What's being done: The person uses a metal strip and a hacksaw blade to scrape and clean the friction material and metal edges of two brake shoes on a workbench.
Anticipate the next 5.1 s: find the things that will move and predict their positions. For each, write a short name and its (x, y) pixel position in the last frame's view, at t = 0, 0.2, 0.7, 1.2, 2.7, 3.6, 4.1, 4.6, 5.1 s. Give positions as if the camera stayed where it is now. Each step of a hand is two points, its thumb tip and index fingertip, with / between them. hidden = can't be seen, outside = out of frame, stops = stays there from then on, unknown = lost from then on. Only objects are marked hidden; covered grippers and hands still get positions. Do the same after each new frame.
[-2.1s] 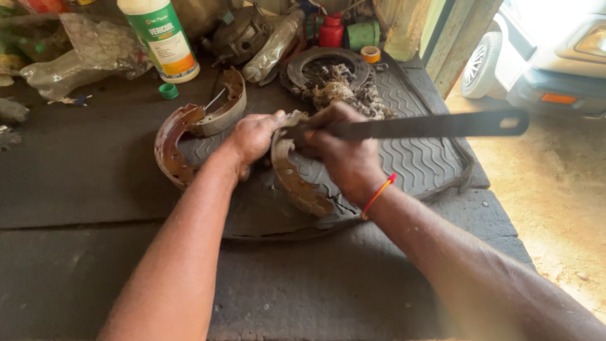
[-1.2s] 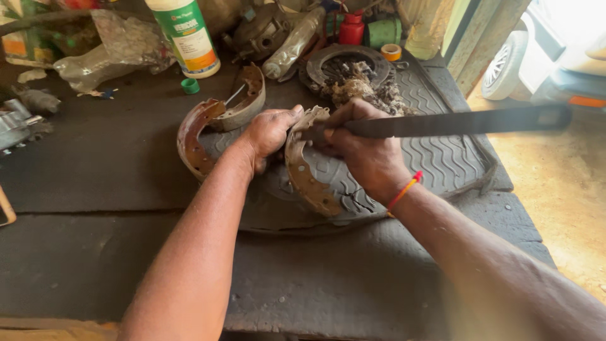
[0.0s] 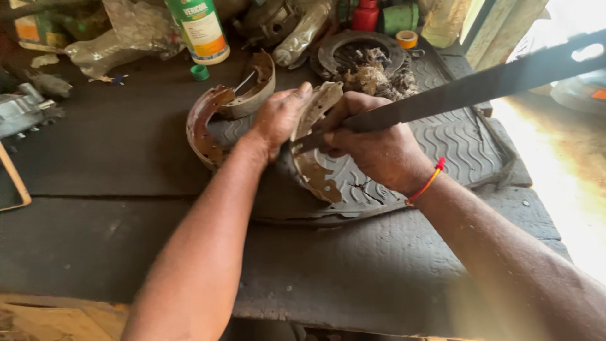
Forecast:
rusty curved brake shoe: (303, 147) (302, 146) (303, 145) (299, 137) (295, 113) (293, 129) (294, 128) (294, 130) (303, 116)
long dark hacksaw blade: (454, 95) (452, 121) (454, 129) (449, 102) (460, 110) (444, 133) (462, 162) (454, 164) (574, 30)
left hand: (305, 85)/(318, 98) (306, 86)/(320, 102) (305, 85)/(321, 100) (296, 74)/(315, 96) (295, 51)/(309, 59) (292, 55)/(295, 93) (295, 57)/(292, 84) (294, 60)/(291, 90) (296, 57)/(302, 84)
right hand: (324, 140)/(319, 131) (331, 126)/(333, 119) (331, 133)/(333, 127) (320, 151)/(319, 144) (339, 155)/(330, 154) (339, 130)/(329, 115) (329, 153)/(321, 147) (327, 137)/(318, 128) (438, 52)/(435, 40)

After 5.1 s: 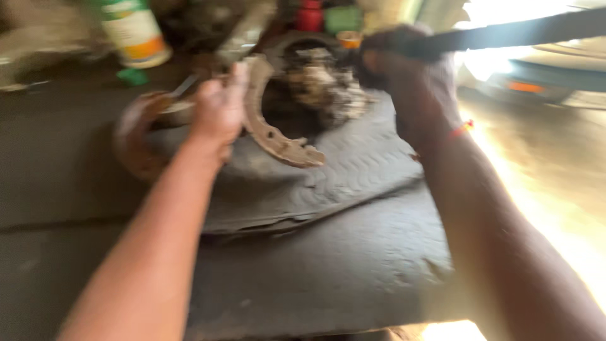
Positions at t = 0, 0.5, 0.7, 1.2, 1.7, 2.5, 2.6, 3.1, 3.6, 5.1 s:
rusty curved brake shoe: (257, 123) (410, 62) (439, 122) (417, 105) (246, 139) (237, 136) (236, 134) (230, 134) (230, 137) (237, 141)
long dark hacksaw blade: (492, 36) outside outside outside (465, 17) (352, 72) (344, 74) (349, 83) (352, 74) (352, 70)
left hand: (243, 63)/(253, 91) (419, 68)/(414, 30) (428, 138)/(440, 114) (409, 113)/(413, 83) (231, 86)/(252, 89) (218, 70)/(240, 82) (216, 69)/(237, 91) (214, 67)/(232, 89) (214, 71)/(234, 92) (211, 82)/(227, 84)
right hand: (379, 57)/(375, 45) outside outside outside (355, 65)/(353, 50) (285, 143)/(279, 137) (284, 152)/(279, 140) (276, 163)/(272, 157) (298, 144)/(291, 138) (292, 127)/(288, 119)

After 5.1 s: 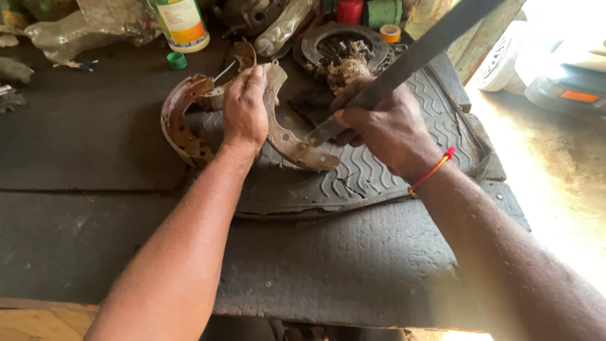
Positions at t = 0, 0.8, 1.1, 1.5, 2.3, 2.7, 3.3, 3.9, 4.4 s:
long dark hacksaw blade: (412, 61) (430, 66) (431, 65) (424, 54) (423, 65) (441, 81) (357, 138) (466, 168) (429, 174)
left hand: (257, 66)/(272, 69) (262, 63)/(277, 64) (260, 65)/(276, 69) (257, 63)/(274, 61) (262, 67)/(276, 63) (267, 71)/(282, 69) (267, 71)/(281, 76) (250, 72)/(265, 69) (250, 72)/(266, 67)
right hand: (340, 117)/(335, 109) (322, 127)/(319, 116) (317, 126)/(314, 113) (310, 124)/(307, 114) (313, 125)/(310, 116) (354, 91)/(353, 78) (381, 72)/(354, 47) (326, 158)/(304, 141) (305, 164)/(288, 152)

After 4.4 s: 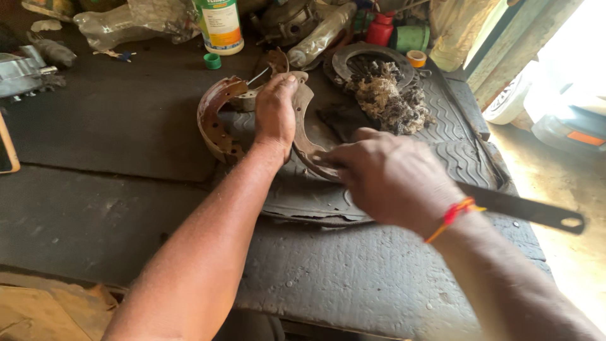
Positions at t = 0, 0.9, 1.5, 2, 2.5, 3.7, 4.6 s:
long dark hacksaw blade: (464, 194) (438, 180) (429, 180) (445, 191) (480, 192) (454, 187) (485, 210)
left hand: (292, 79)/(307, 76) (286, 81)/(299, 79) (284, 86)/(296, 81) (291, 86)/(303, 82) (296, 79)/(302, 89) (290, 85)/(302, 90) (298, 90)/(309, 90)
right hand: (343, 171)/(326, 158) (343, 161)/(314, 150) (337, 152)/(311, 139) (336, 158)/(314, 140) (360, 173)/(344, 160) (340, 161)/(325, 150) (346, 160)/(337, 149)

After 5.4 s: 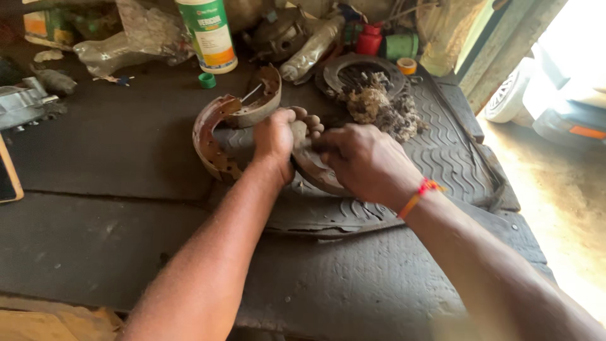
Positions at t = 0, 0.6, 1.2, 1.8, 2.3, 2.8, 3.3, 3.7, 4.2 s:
long dark hacksaw blade: (454, 205) (458, 206) (462, 208) (460, 212) (389, 171) (328, 137) (445, 206) (435, 177) (438, 167)
left hand: (294, 110)/(303, 111) (294, 110)/(309, 112) (280, 92)/(316, 112) (286, 94)/(315, 115) (285, 93)/(312, 112) (286, 94)/(314, 114) (286, 93)/(314, 113) (290, 87)/(321, 107) (296, 93)/(313, 111)
right hand: (321, 155)/(309, 140) (327, 149)/(317, 132) (326, 146)/(318, 129) (333, 150)/(327, 137) (331, 155)/(325, 140) (336, 148)/(329, 133) (329, 158)/(316, 143) (328, 165)/(312, 142) (326, 178)/(326, 163)

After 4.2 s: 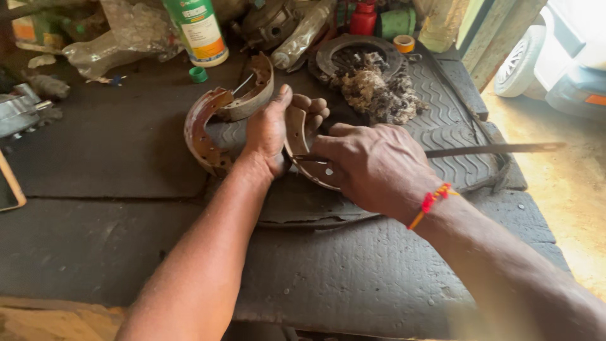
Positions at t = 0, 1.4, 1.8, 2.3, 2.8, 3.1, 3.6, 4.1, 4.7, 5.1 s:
long dark hacksaw blade: (434, 153) (478, 157) (479, 152) (463, 158) (454, 149) (453, 149) (452, 149) (456, 152) (446, 137) (446, 144)
left hand: (285, 86)/(304, 104) (288, 78)/(302, 104) (296, 79)/(304, 103) (306, 83)/(308, 112) (308, 85)/(308, 113) (307, 84)/(307, 112) (309, 87)/(308, 112) (310, 88)/(308, 113) (311, 88)/(312, 116) (313, 91)/(310, 119)
right hand: (317, 172)/(317, 157) (360, 179)/(340, 179) (362, 174)/(341, 162) (342, 170)/(332, 163) (341, 162)/(333, 158) (341, 164)/(332, 160) (341, 162)/(331, 156) (337, 169)/(327, 168) (338, 164)/(325, 158) (331, 167)/(322, 157)

